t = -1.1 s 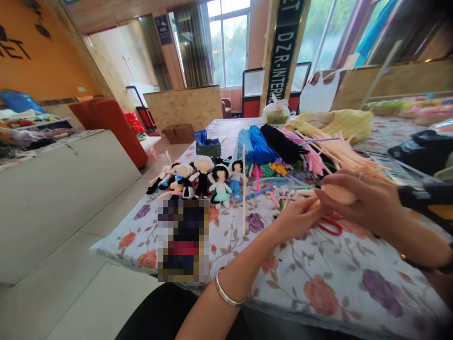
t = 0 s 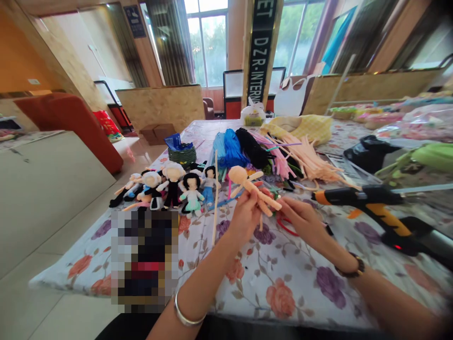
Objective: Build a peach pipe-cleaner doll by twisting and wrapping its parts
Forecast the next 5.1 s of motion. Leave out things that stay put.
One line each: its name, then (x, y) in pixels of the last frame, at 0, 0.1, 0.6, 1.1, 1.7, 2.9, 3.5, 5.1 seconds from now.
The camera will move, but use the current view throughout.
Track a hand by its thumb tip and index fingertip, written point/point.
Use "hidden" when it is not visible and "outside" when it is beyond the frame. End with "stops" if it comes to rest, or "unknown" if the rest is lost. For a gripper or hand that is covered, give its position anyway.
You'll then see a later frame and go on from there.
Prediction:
peach pipe-cleaner doll: (253, 189) (254, 188) (261, 189) (259, 190) (262, 190) (260, 192) (259, 194) (235, 186)
left hand: (260, 187)/(262, 186) (263, 188)/(262, 186) (281, 200)/(271, 182) (282, 204)/(270, 191) (282, 203)/(271, 193) (271, 191)/(273, 196) (262, 183)/(269, 195) (238, 181)/(234, 182)
right hand: (277, 201)/(277, 214) (280, 203)/(279, 219) (287, 201)/(292, 219) (283, 205)/(292, 224) (286, 204)/(286, 227) (276, 213)/(279, 235) (271, 222)/(274, 237) unknown

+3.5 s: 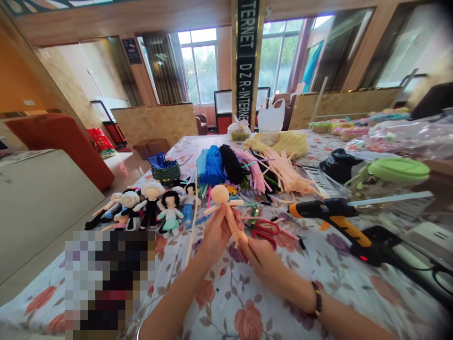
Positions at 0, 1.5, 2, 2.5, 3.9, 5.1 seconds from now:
peach pipe-cleaner doll: (228, 213) (205, 206) (205, 208) (212, 208) (255, 235) (250, 240)
short peach pipe cleaner: (235, 240) (235, 240) (235, 240) hidden (287, 209) (294, 233)
left hand: (228, 204)/(236, 215) (208, 202)/(206, 202) (207, 201)/(206, 203) (215, 203)/(214, 201) (262, 244)/(262, 234) (259, 242)/(256, 232)

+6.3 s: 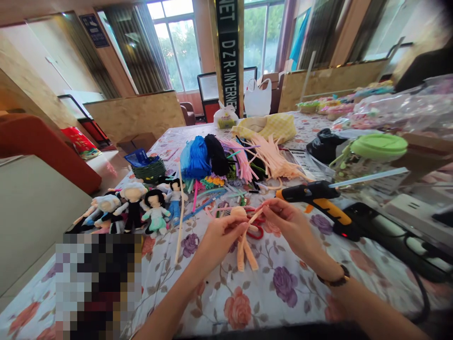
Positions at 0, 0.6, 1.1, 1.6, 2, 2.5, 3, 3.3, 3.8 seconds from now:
short peach pipe cleaner: (254, 217) (248, 205) (237, 208) (244, 221) (241, 220) (243, 217) (243, 216) (242, 210) (252, 212)
left hand: (251, 225)/(254, 223) (247, 204)/(251, 210) (239, 203)/(244, 211) (243, 206)/(246, 212) (244, 207)/(244, 217) (244, 206)/(242, 215) (238, 207)/(239, 207) (234, 204)/(233, 203) (249, 215)/(248, 211)
right hand: (264, 207)/(262, 209) (266, 205)/(265, 207) (251, 216)/(251, 223) (248, 226)/(248, 234) (248, 229)/(250, 237) (249, 230)/(253, 235) (252, 216)/(248, 219) (256, 213)/(247, 210) (262, 208)/(258, 207)

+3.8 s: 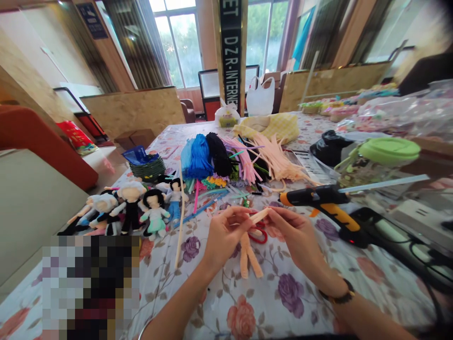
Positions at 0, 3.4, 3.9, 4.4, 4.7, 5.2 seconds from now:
short peach pipe cleaner: (258, 216) (183, 246) (183, 255) (187, 237) (189, 226) (189, 226)
long peach pipe cleaner: hidden (278, 158) (275, 182) (268, 230) (242, 215) (231, 211)
left hand: (256, 220)/(253, 215) (196, 208)/(195, 210) (194, 213)/(195, 211) (196, 204)/(195, 196) (184, 190)/(190, 188) (206, 191)/(211, 188)
right hand: (269, 212)/(263, 211) (278, 141)/(286, 157) unknown

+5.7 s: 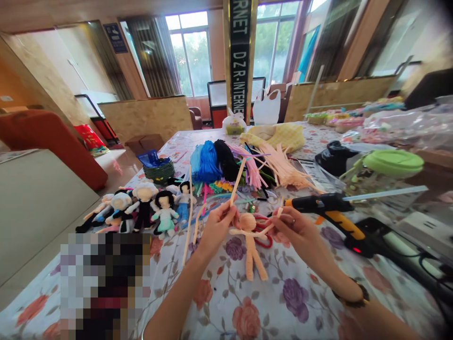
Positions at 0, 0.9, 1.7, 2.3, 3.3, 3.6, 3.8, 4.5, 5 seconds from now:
long peach pipe cleaner: (237, 219) (262, 222) (265, 222) (265, 221) (233, 215) (228, 224) (224, 224) (223, 219) (224, 219)
left hand: (240, 206)/(242, 200) (255, 220)/(258, 232) (258, 224)/(263, 231) (257, 221)/(258, 236) (215, 200)/(212, 196) (207, 200)/(205, 195) (203, 200)/(202, 195) stops
right hand: (272, 218)/(273, 219) (291, 208)/(288, 198) (290, 206)/(285, 200) (290, 206)/(288, 207) (257, 232)/(258, 240) (242, 243)/(248, 255) (243, 245)/(245, 258) (243, 241)/(244, 249) (244, 238)/(246, 248)

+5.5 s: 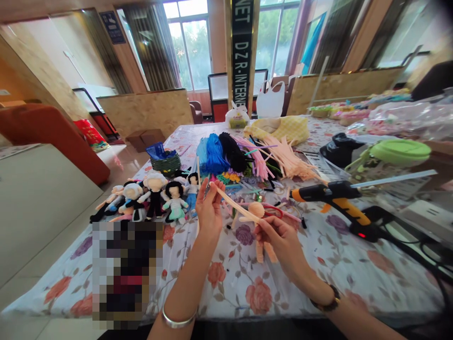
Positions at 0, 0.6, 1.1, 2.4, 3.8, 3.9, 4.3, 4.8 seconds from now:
long peach pipe cleaner: (236, 205) (240, 203) (241, 202) (236, 197) (237, 195) (237, 195) (235, 199) (232, 206)
left hand: (213, 185)/(210, 181) (215, 186)/(215, 185) (216, 190)/(214, 188) (224, 191)/(226, 192) (220, 185)/(222, 192) (219, 185)/(219, 192) (212, 187)/(214, 186) (210, 186)/(208, 188)
right hand: (259, 219)/(260, 228) (268, 215)/(265, 221) (268, 210)/(269, 213) (260, 206)/(260, 208) (261, 206)/(263, 206) (261, 208)/(265, 209) (260, 212)/(261, 211) (252, 226)/(251, 225)

